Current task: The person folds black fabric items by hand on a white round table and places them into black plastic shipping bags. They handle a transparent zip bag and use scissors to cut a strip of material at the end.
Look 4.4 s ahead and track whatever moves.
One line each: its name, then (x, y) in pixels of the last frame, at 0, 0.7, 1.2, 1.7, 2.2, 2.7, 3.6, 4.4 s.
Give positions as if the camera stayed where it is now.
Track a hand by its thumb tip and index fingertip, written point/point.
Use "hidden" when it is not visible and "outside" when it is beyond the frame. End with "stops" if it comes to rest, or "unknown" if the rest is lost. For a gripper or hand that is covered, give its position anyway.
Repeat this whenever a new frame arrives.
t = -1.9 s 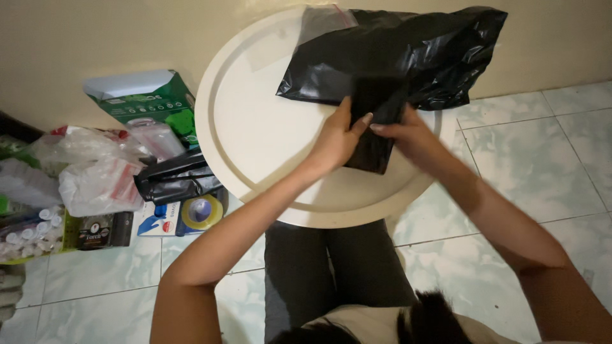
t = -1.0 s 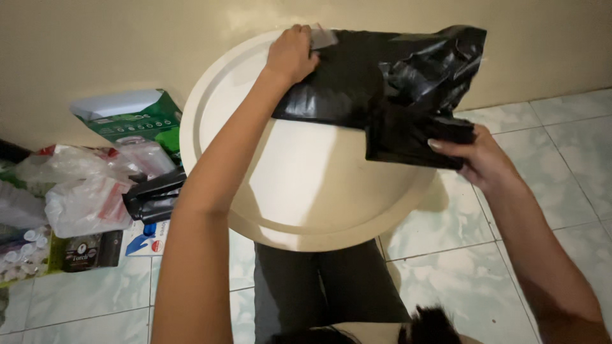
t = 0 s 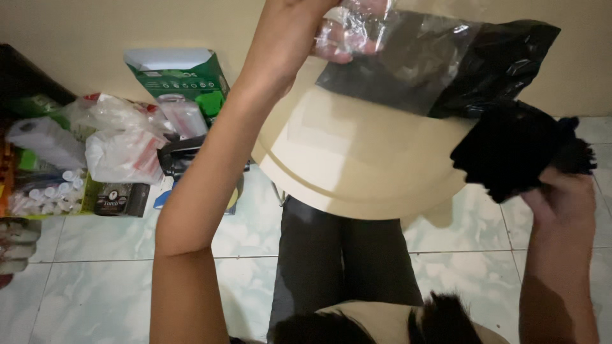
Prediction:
stack of folded black items: (521, 153) (435, 153) (445, 175) (471, 187) (491, 193) (473, 202) (457, 199) (457, 183)
transparent zip bag: (392, 62) (424, 92) (430, 112) (484, 148) (467, 168) (458, 164) (451, 185) (450, 156)
left hand: outside (368, 83)/(387, 87) (374, 107)/(394, 109) (405, 133)/(435, 134) (414, 156)/(458, 163) (428, 174)/(445, 169) (408, 177)/(436, 178) (417, 178)/(425, 152)
right hand: (522, 162)/(529, 124) (473, 161)/(464, 133) (472, 178)/(465, 152) (497, 186)/(484, 164) (487, 188)/(486, 169) (482, 201)/(479, 194) (460, 198)/(459, 178) (468, 188)/(454, 169)

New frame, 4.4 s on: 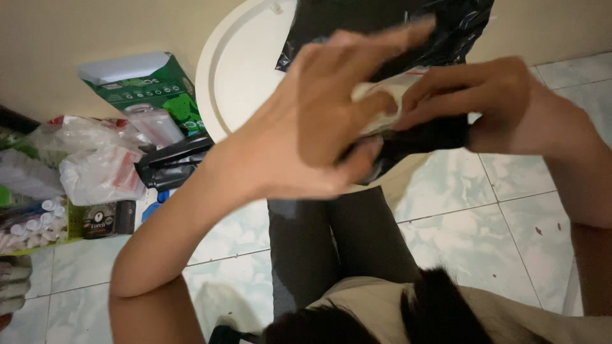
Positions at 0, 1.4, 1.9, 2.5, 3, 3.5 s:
stack of folded black items: (411, 139) hidden (418, 41) (417, 48) (398, 83) (392, 97)
transparent zip bag: (382, 107) (352, 93) (351, 100) (382, 100) (377, 111) (381, 112)
left hand: (367, 138)/(368, 111) (351, 96)/(353, 99) (352, 97)/(354, 94) (384, 81)/(376, 92) (386, 53)/(386, 57) (389, 37)/(407, 33)

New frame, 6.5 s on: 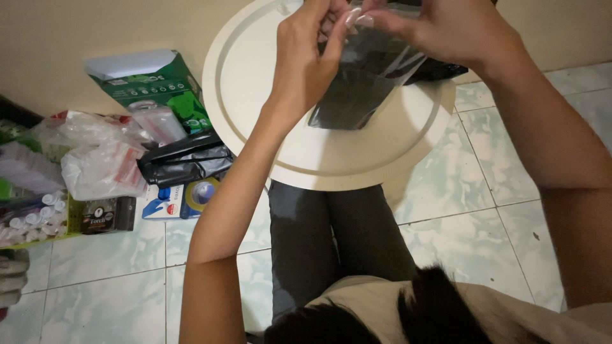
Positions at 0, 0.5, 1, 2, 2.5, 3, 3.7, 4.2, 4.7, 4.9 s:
stack of folded black items: (361, 81) (363, 77) (357, 93) (357, 120) (332, 127) (308, 111) (313, 121) stops
transparent zip bag: (363, 75) (366, 68) (358, 71) (352, 100) (334, 112) (316, 98) (320, 110) (324, 107) (325, 113) (328, 111)
left hand: (352, 14)/(347, 22) (344, 19)/(344, 34) (352, 44)/(336, 33) (331, 62)/(319, 83) (329, 139)/(303, 115) (334, 142)/(300, 111) (331, 147)/(298, 108) (335, 152)/(304, 113) (316, 121)/(284, 89) (317, 125)/(295, 89)
right hand: (372, 16)/(372, 7) (391, 25)/(392, 26) (368, 63)/(369, 44) (362, 63)/(372, 75) (338, 123)/(337, 86) (276, 130)/(257, 107) (326, 106)/(316, 78) (308, 120)/(298, 95) (335, 106)/(340, 78) (310, 114)/(295, 89)

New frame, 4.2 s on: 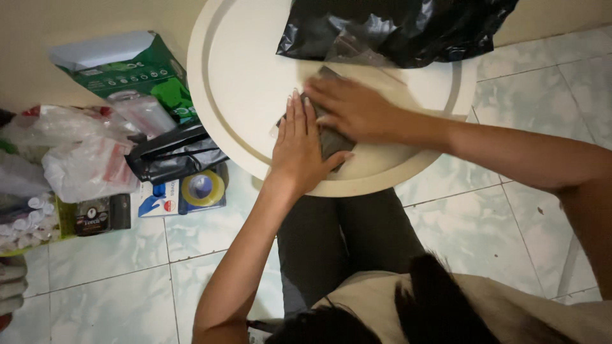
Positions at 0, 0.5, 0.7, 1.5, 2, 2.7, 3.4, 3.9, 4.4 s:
transparent zip bag: (337, 103) (337, 109) (342, 107) (339, 101) (344, 109) (347, 112) (344, 110) (347, 115) (350, 112)
left hand: (350, 153)/(312, 109) (327, 119)/(289, 83) (330, 123)/(301, 82) (349, 159)/(300, 94) (348, 153)/(300, 96) (347, 160)/(299, 100) (386, 118)/(364, 67) (391, 128)/(360, 75) (394, 113)/(376, 68)
right hand: (320, 120)/(305, 89) (349, 100)/(352, 67) (322, 113)/(303, 85) (317, 122)/(302, 88) (351, 109)/(335, 70) (376, 83)/(393, 86) (357, 108)/(352, 67) (391, 124)/(385, 83) (415, 130)/(402, 95)

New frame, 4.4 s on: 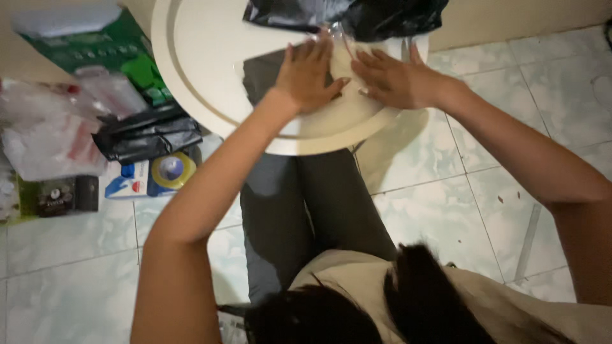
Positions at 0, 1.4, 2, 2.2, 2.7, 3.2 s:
stack of folded black items: (285, 80) (284, 79) (351, 69) (404, 71) (531, 78) (522, 52)
transparent zip bag: (304, 76) (303, 72) (363, 47) (407, 65) (535, 81) (528, 50)
black plastic shipping bag: (346, 13) (346, 13) (346, 13) (346, 13) outside outside
left hand: (346, 79)/(330, 37) (346, 72)/(342, 39) (343, 57)/(340, 43) (414, 66)/(402, 48) outside outside
right hand: (360, 90)/(351, 60) (374, 84)/(376, 80) (403, 31)/(400, 24) (427, 84)/(421, 38) (539, 92)/(541, 82) (513, 103)/(523, 85)

